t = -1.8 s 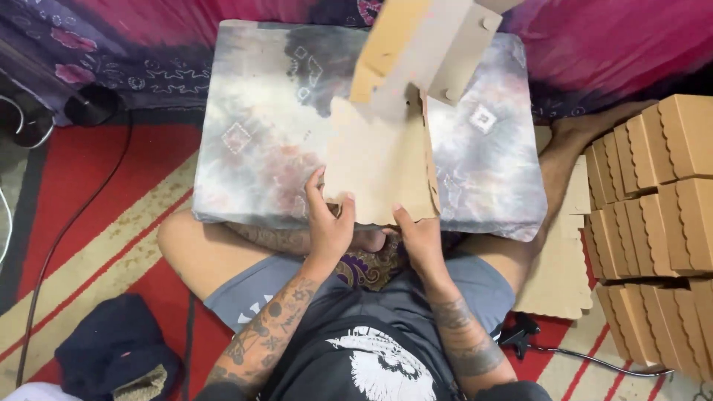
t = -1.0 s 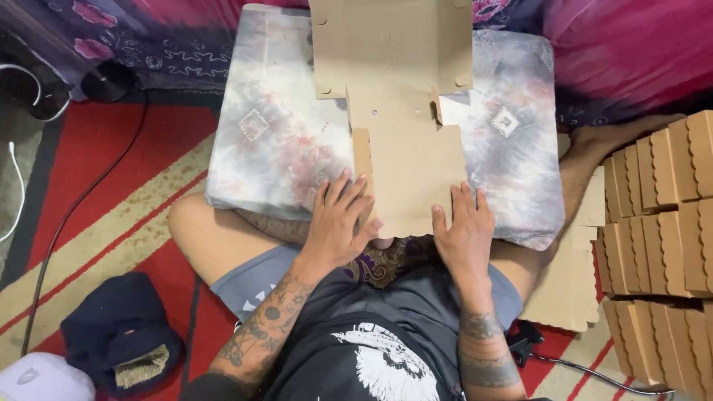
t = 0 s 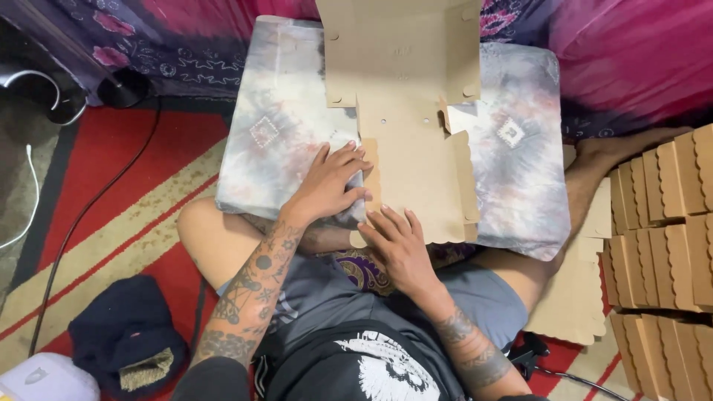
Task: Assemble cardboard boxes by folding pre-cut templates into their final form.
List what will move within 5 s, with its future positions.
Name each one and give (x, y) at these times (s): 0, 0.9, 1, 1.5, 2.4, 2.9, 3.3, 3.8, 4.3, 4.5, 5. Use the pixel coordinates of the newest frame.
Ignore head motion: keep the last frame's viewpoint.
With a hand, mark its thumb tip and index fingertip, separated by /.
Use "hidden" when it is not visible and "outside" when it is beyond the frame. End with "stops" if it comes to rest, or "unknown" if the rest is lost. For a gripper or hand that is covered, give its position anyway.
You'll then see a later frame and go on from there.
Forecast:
flat brown cardboard box template: (404, 111) (400, 116) (401, 116) (402, 115) (400, 117) (401, 117) (399, 116) (399, 119) (394, 116) (390, 114) (385, 112)
left hand: (372, 194)/(370, 168) (377, 169)/(363, 152) (367, 165)/(355, 152) (359, 159)/(352, 148) (396, 256)/(396, 220) (366, 217)/(368, 203) (385, 224)/(388, 226) (373, 222)/(378, 225) (390, 222)/(393, 223) (379, 218)/(382, 227) (384, 225)/(388, 226)
right hand: (369, 252)/(361, 226) (366, 240)/(369, 215) (370, 240)/(362, 223) (362, 245)/(365, 230) (407, 239)/(408, 217) (436, 218)/(453, 196) (414, 227)/(432, 210) (399, 224)/(397, 229) (406, 221)/(404, 230) (399, 224)/(405, 219) (400, 225)/(399, 227)

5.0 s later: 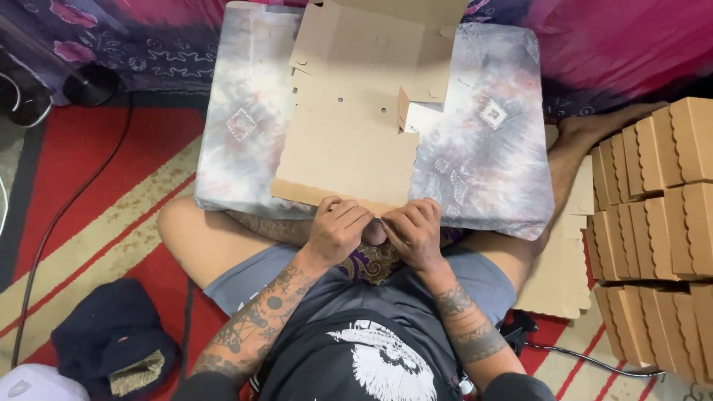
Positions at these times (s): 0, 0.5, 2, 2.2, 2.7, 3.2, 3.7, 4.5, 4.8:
flat brown cardboard box template: (364, 98) (374, 100) (379, 106) (383, 117) (440, 125) (430, 118) (441, 111) stops
left hand: (369, 214)/(374, 215) (332, 200)/(337, 204) (365, 212)/(376, 211) (366, 225)/(377, 225) (366, 205)/(378, 193) (347, 186)/(332, 179) (339, 177)/(327, 152) (336, 173)/(332, 166) (344, 178)/(345, 163)
right hand: (386, 214)/(385, 215) (389, 218)/(394, 217) (405, 210)/(419, 185) (442, 158)/(453, 156) (445, 195)/(437, 191) (421, 197)/(440, 188) (364, 199)/(362, 182) (340, 192)/(340, 181) (370, 197)/(365, 167)

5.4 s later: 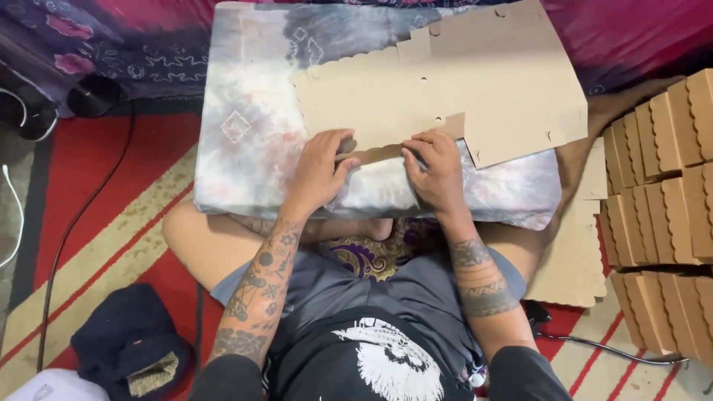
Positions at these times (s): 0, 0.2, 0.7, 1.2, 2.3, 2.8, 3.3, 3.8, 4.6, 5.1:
flat brown cardboard box template: (439, 97) (436, 96) (435, 92) (436, 90) (444, 92) (418, 115) (402, 119) stops
left hand: (358, 161)/(353, 134) (355, 159)/(346, 131) (378, 181)/(363, 156) (381, 177)/(370, 164) (414, 159)/(393, 152) (388, 178)/(392, 156) (413, 189)/(411, 152) (395, 185)/(392, 173) (404, 192)/(392, 170) (389, 190)/(378, 168)
right hand: (401, 149)/(405, 139) (389, 160)/(391, 157) (384, 166)/(385, 155) (387, 171)/(385, 155) (408, 163)/(404, 149) (448, 162)/(442, 153) (405, 183)/(400, 173) (419, 125)/(435, 151) (407, 109)/(423, 133) (390, 117)/(410, 142)

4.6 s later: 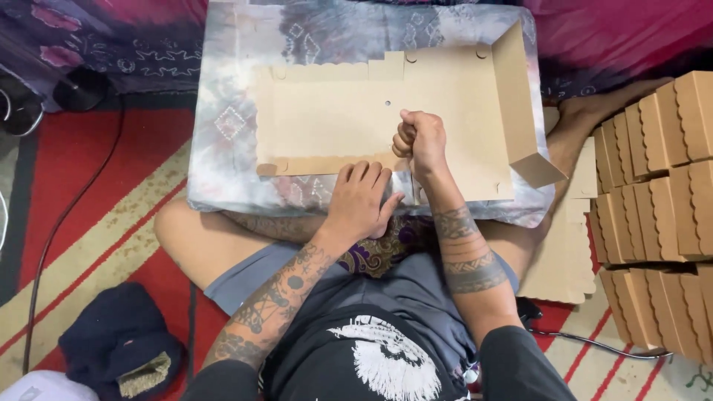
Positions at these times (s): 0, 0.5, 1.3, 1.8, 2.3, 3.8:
flat brown cardboard box template: (396, 120) (399, 124) (395, 125) (396, 122) (397, 121) (365, 133)
left hand: (401, 196)/(388, 173) (386, 193)/(374, 171) (341, 182)/(333, 171) (339, 181)/(332, 170) (421, 194)/(414, 152) (400, 204)/(393, 183)
right hand: (404, 111)/(420, 136) (386, 119)/(407, 144) (359, 124)/(376, 150) (367, 126)/(377, 156) (469, 138)/(468, 142) (417, 151)/(427, 173)

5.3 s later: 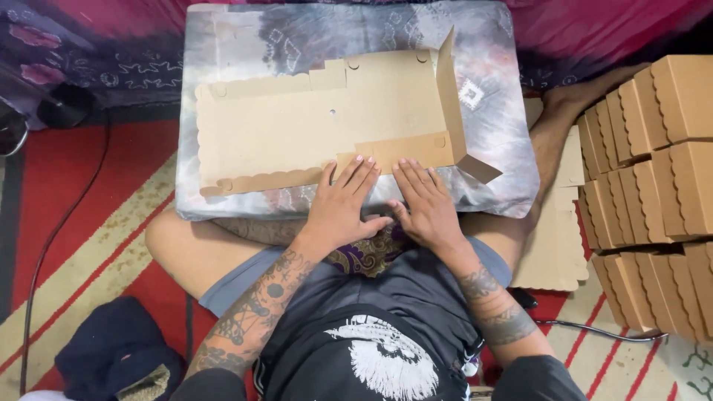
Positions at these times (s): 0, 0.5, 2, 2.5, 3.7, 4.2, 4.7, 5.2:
flat brown cardboard box template: (342, 126) (342, 142) (341, 137) (340, 140) stops
left hand: (388, 223)/(379, 168) (388, 165)/(401, 145) (380, 155)/(397, 132) (383, 155)/(397, 133) (379, 156)/(393, 133) stops
right hand: (387, 203)/(395, 167) (424, 174)/(430, 141) (372, 202)/(382, 163) (377, 188)/(400, 154) (358, 205)/(376, 168) (357, 218)/(377, 174) (347, 210)/(376, 168) (376, 185)/(399, 148)

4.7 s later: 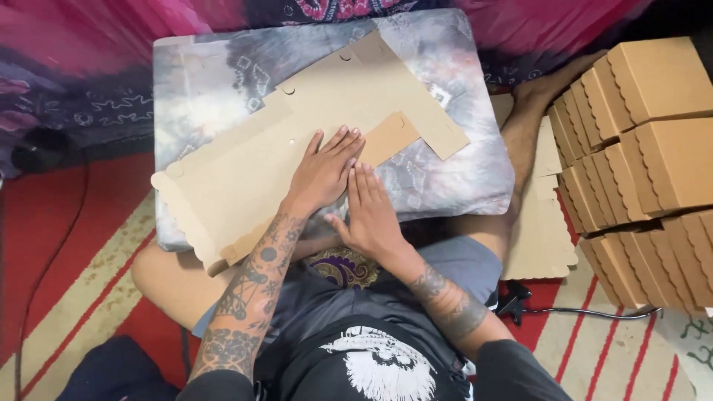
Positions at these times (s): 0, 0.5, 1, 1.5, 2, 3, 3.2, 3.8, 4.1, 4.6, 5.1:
left hand: (354, 163)/(364, 141) (352, 162)/(361, 140) (346, 166)/(356, 142) (350, 164)/(360, 141) (348, 164)/(358, 140) (346, 164)/(343, 122) (350, 166)/(338, 123) (348, 221)/(332, 179) (352, 221)/(344, 179) (354, 217)/(351, 179) (351, 164)/(364, 142)
right hand: (324, 217)/(348, 174) (350, 190)/(369, 152) (385, 176)/(404, 146) (388, 173)/(402, 143) (366, 202)/(372, 161) (325, 221)/(345, 176) (359, 196)/(370, 162) (363, 183)/(382, 151) (366, 180)/(385, 141) (374, 203)/(366, 170) (361, 212)/(373, 171)

